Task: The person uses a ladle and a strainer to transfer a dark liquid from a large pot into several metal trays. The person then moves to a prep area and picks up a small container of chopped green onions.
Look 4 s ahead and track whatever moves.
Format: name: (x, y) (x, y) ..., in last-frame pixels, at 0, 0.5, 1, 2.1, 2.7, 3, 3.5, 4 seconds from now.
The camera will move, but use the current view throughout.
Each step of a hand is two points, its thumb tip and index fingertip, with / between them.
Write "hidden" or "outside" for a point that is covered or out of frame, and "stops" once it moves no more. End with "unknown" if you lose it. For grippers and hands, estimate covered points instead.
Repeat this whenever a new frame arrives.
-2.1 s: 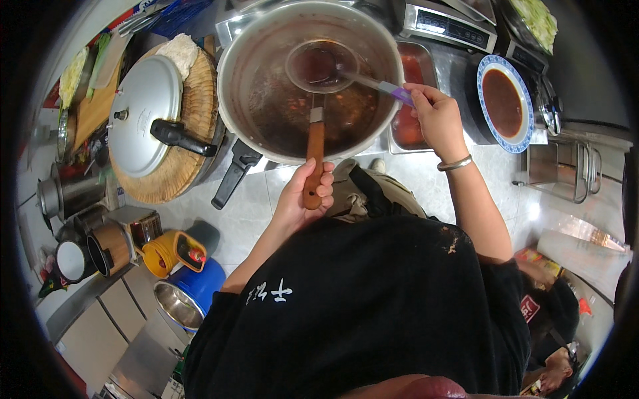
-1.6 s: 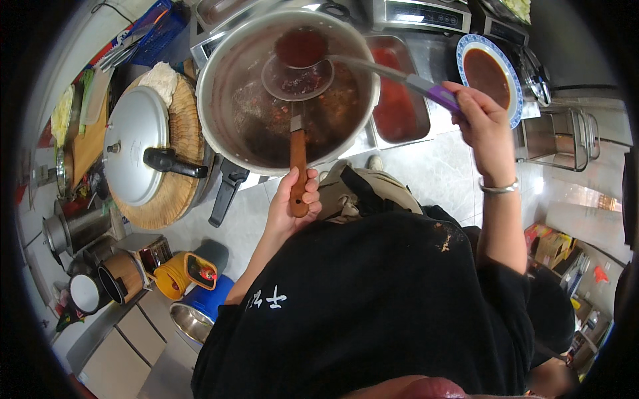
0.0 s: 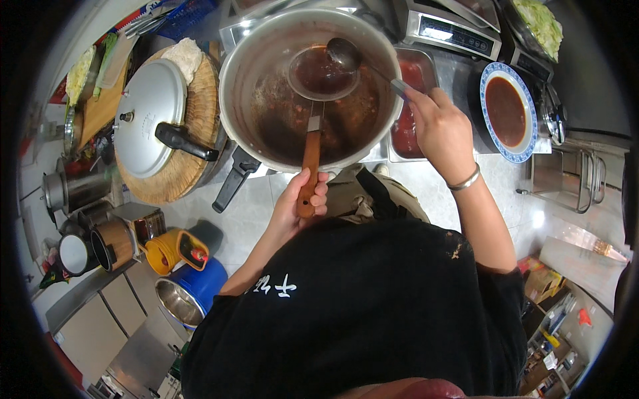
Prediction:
metal ladle with purple handle: (377, 73) (360, 87) (441, 85) (433, 80) (361, 82) (351, 87) (334, 94) (366, 88)
right hand: (416, 106)/(413, 96) (422, 101)/(413, 99) (517, 136)/(504, 125) (485, 146)/(483, 131) (406, 98)/(401, 90) (410, 101)/(403, 97) (392, 121)/(388, 111) (409, 105)/(404, 98)

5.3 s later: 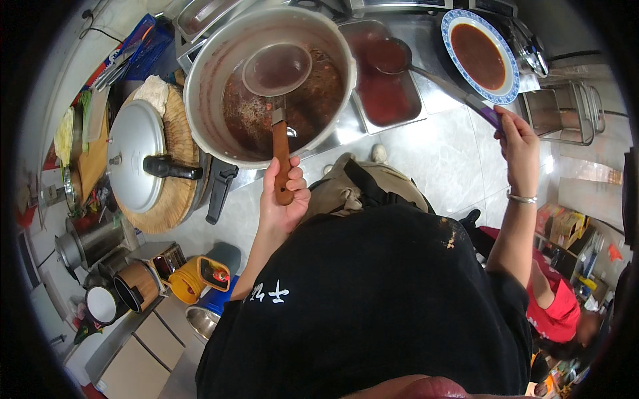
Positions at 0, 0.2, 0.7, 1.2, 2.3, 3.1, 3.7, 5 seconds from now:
metal ladle with purple handle: (437, 82) (434, 89) (341, 58) (316, 59) (450, 77) (361, 65) (364, 109) hidden
mesh strainer with wooden handle: (279, 112) (281, 112) (276, 116) hidden (307, 108) (310, 110) (351, 131) hidden
right hand: (503, 116)/(494, 109) (483, 119)/(480, 109) (423, 84)/(411, 77) (357, 82)/(353, 75) (511, 122)/(499, 113) (402, 89)/(391, 87) (445, 149)/(440, 133) (467, 268)/(469, 265)

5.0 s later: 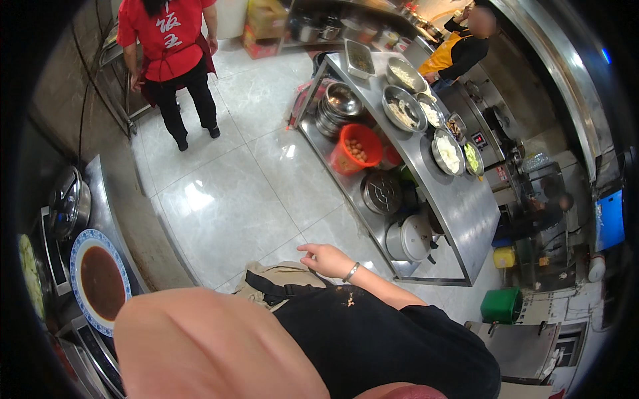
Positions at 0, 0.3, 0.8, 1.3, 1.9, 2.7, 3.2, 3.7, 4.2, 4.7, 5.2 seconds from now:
right hand: (303, 261)/(300, 250) (301, 264)/(298, 253) (309, 262)/(307, 250) (335, 213)/(334, 205) (356, 9)/(359, 5) (334, 11)/(332, 11) (331, 2)/(332, 3) (356, 2)/(357, 4) (362, 2)/(363, 3) (374, 2)/(375, 3) outside

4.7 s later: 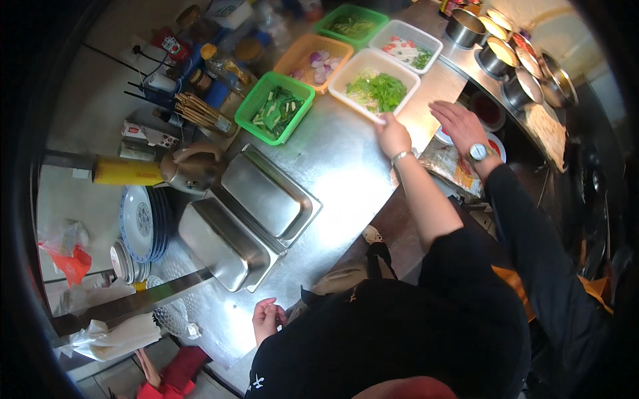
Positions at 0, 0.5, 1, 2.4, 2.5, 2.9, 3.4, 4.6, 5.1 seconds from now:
white plastic basket of chopped green onions: (374, 86) (372, 96) (360, 74) (324, 163) stops
left hand: (270, 304)/(271, 300) (288, 284)/(289, 278) (287, 286)/(287, 279) (287, 302)/(286, 295) (287, 302)/(286, 295) (286, 302)/(285, 295) (291, 288)/(290, 281) (308, 302)/(312, 298) (341, 339)/(346, 336)
right hand: (377, 128)/(381, 119) (379, 134)/(385, 131) (392, 120)/(395, 115) (364, 176)/(371, 163) (364, 175)/(370, 164) (372, 172)/(374, 169) (377, 171)/(379, 161) (373, 336)/(378, 326) (375, 381)/(384, 373)

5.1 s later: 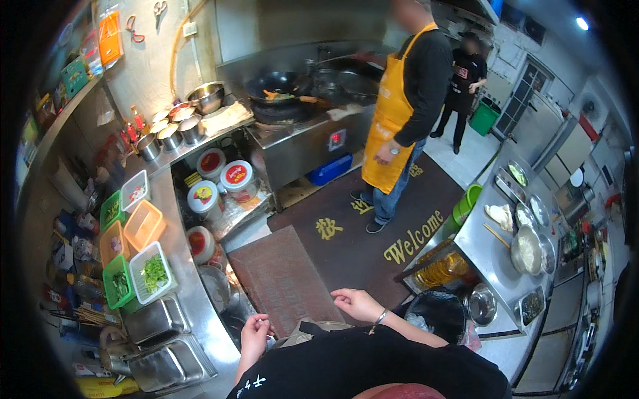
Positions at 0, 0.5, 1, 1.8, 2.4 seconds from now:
left hand: (267, 322)/(267, 318) (314, 342)/(312, 338) (332, 336)/(332, 331) (367, 321)/(369, 318) (469, 394)/(470, 392)
right hand: (335, 303)/(333, 295) (389, 329)/(387, 320) (408, 344)/(408, 334) (417, 372)/(421, 365) outside

